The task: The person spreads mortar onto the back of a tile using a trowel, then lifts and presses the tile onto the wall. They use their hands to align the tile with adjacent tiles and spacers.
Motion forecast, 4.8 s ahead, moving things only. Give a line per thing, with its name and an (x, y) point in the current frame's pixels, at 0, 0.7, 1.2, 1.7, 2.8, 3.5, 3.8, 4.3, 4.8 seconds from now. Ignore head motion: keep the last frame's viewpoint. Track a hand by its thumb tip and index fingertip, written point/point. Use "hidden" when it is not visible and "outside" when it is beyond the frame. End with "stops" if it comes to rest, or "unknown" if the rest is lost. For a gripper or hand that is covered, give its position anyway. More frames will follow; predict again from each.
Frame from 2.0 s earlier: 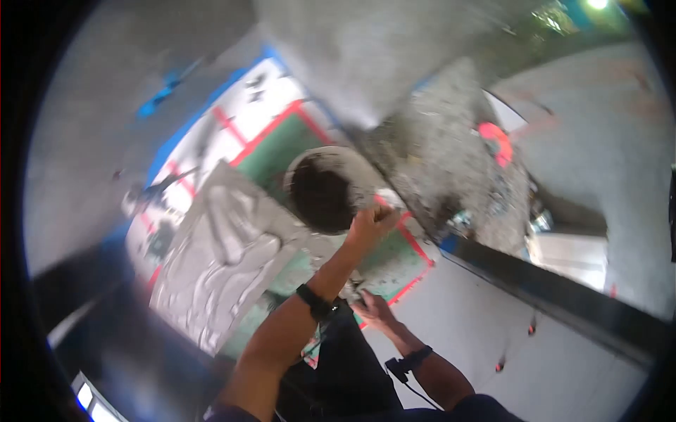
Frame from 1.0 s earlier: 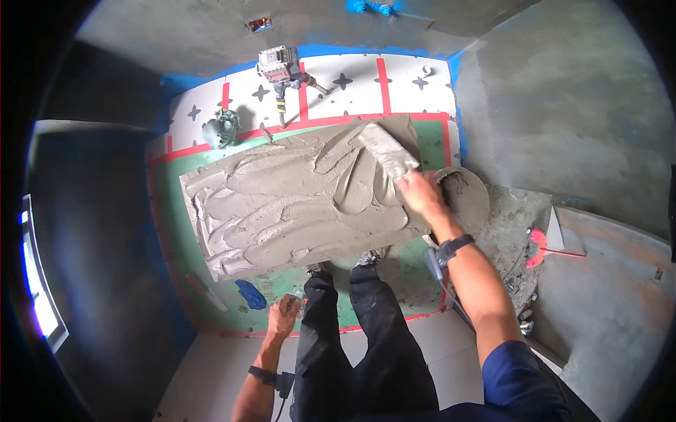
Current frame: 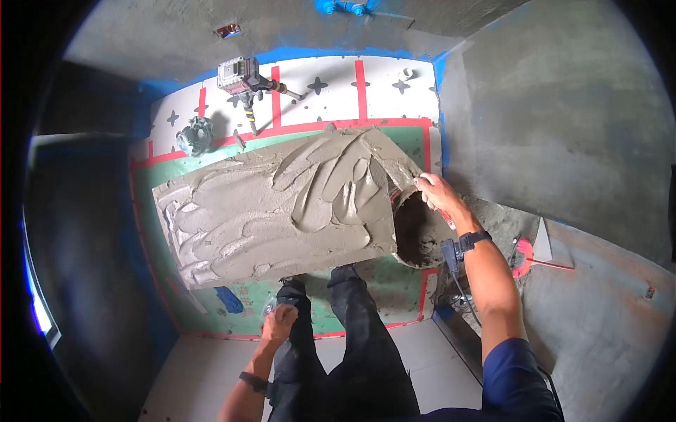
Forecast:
metal trowel with red handle: (401, 169) (384, 246) (373, 273) (330, 254) (369, 278) (292, 266) (321, 242) (320, 217) (281, 216)
left hand: (294, 313)/(293, 312) (279, 319)/(278, 318) (249, 323)/(250, 323) (256, 326)/(257, 324) (252, 321)/(252, 322) (246, 324)/(248, 326) (244, 327)/(247, 329) (245, 323)/(248, 324) (238, 324)/(243, 326)
right hand: (416, 181)/(417, 183) (386, 276)/(391, 274) (368, 296)/(371, 299) (333, 279)/(330, 287) (362, 301)/(363, 305) (300, 293)/(299, 299) (317, 269)/(320, 273) (313, 245)/(320, 250) (286, 246)/(298, 243)

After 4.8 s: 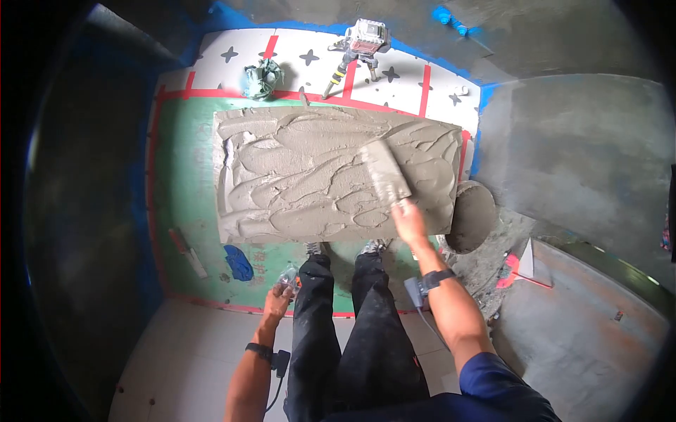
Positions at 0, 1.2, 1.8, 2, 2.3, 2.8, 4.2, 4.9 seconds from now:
metal trowel with red handle: (389, 177) (254, 172) (277, 171) (282, 155) (262, 184) (285, 209) (439, 169) (470, 174)
left hand: (290, 288)/(291, 291) (283, 289)/(285, 291) (282, 307)/(285, 309) (279, 300)/(282, 303) (279, 293)/(282, 297) (287, 303)/(289, 307) (299, 303)/(298, 304) (345, 296)/(342, 297)
right hand: (392, 205)/(396, 206) (269, 191)/(270, 203) (296, 179)/(307, 180) (292, 175)/(292, 185) (278, 199)/(288, 198) (300, 233)/(309, 233) (447, 201)/(453, 201) (483, 185)/(485, 192)

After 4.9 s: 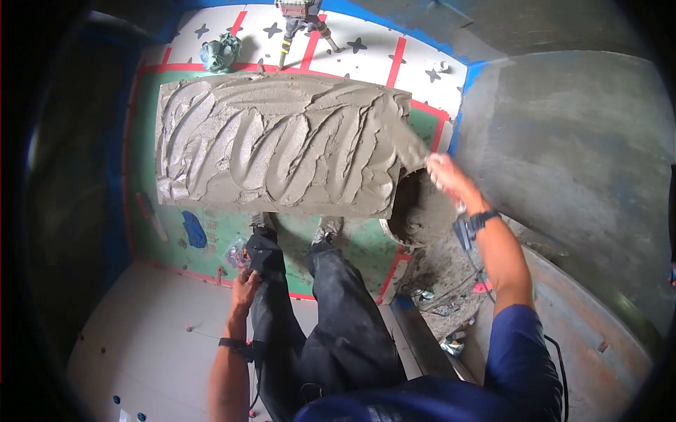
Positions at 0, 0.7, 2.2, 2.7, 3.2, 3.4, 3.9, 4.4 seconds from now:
metal trowel with red handle: (410, 146) (395, 176) (352, 232) (426, 166) (404, 206) (406, 240) (388, 240) (325, 223)
left hand: (255, 272)/(256, 273) (281, 283)/(280, 287) (262, 292)/(262, 294) (288, 282)/(287, 284) (313, 272)/(311, 274) (310, 275)/(306, 277) (314, 272)/(310, 271) (279, 282)/(276, 283)
right hand: (426, 161)/(429, 170) (404, 201)/(403, 211) (361, 263)/(371, 261) (441, 193)/(449, 189) (421, 229)/(416, 232) (420, 261)/(419, 258) (402, 267)/(403, 261) (339, 248)/(342, 245)

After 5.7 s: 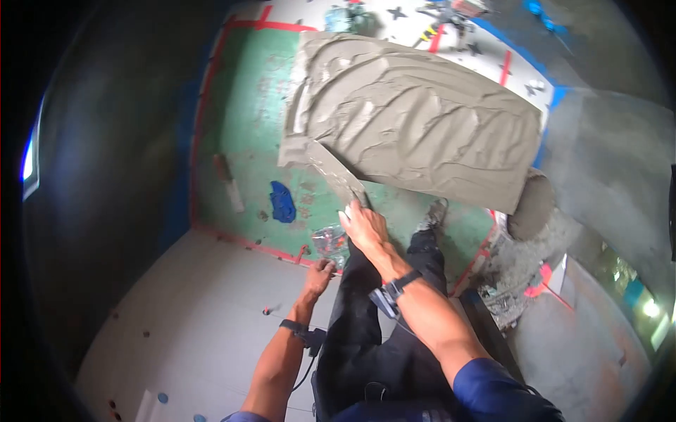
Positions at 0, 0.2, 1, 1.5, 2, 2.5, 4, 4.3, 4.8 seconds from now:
metal trowel with red handle: (340, 177) (439, 204) (456, 147) (417, 84) (400, 89) (465, 160) (515, 257) (527, 247) hidden
left hand: (333, 262)/(334, 265) (329, 258)/(329, 260) (341, 235)/(338, 238) (306, 237)/(306, 241) (312, 230)/(313, 233) (328, 234)/(327, 237) (303, 224)/(301, 225) (299, 209)/(297, 212) (379, 218)/(374, 218)
right hand: (345, 215)/(358, 212) (435, 241)/(445, 243) (457, 185)/(466, 185) (422, 106)/(412, 116) (400, 116)/(407, 122) (477, 183)/(472, 192) (513, 275)/(509, 280) (518, 274)/(526, 269) (536, 193)/(538, 191)

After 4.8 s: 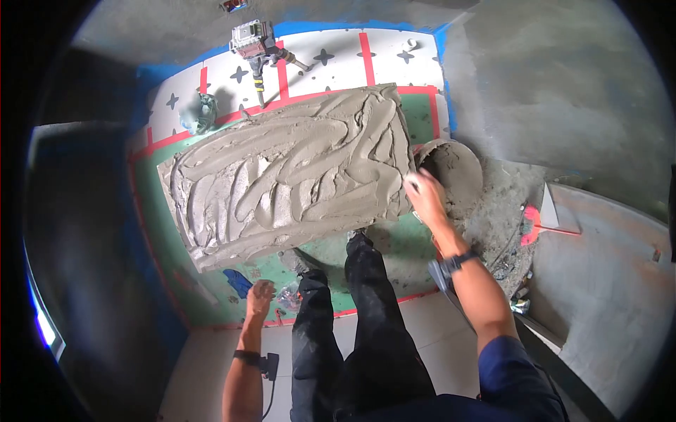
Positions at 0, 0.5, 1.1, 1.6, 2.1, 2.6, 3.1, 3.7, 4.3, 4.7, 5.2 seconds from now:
left hand: (270, 284)/(271, 284) (308, 275)/(310, 279) (299, 281)/(301, 287) (300, 282)/(302, 289) (305, 279)/(306, 288) (303, 280)/(305, 286) (304, 280)/(305, 286) (292, 280)/(294, 282) (177, 270)/(185, 276) (185, 258)/(197, 260) (186, 263)/(196, 277)
right hand: (407, 185)/(409, 180) (370, 136)/(375, 136) (370, 139)/(375, 138) (372, 138)/(376, 137) (378, 153)/(381, 151) (374, 156)/(379, 152) (375, 156)/(379, 153) (503, 204)/(506, 193) (430, 184)/(429, 188) (417, 175)/(421, 192) (423, 162)/(428, 173)

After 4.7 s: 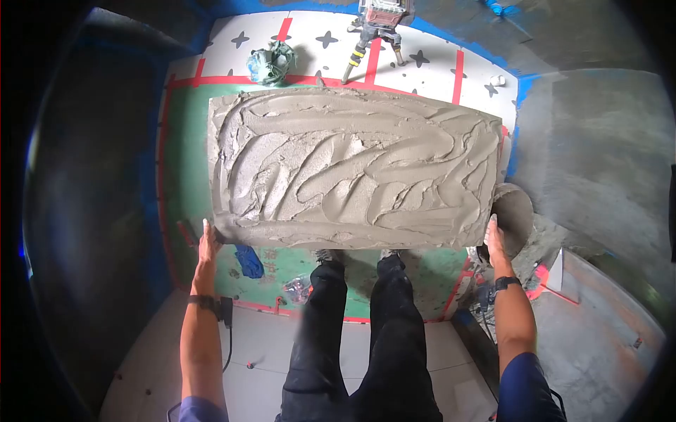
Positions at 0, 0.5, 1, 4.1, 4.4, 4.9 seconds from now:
large mortar-coated rectangular tile: (354, 171) (356, 180) (372, 184) outside hidden hidden
left hand: (204, 220)/(216, 225) (208, 228)/(216, 249) (153, 238)/(174, 244) outside outside outside
right hand: (494, 214)/(491, 231) (502, 203)/(497, 214) (561, 172)/(548, 189) unknown

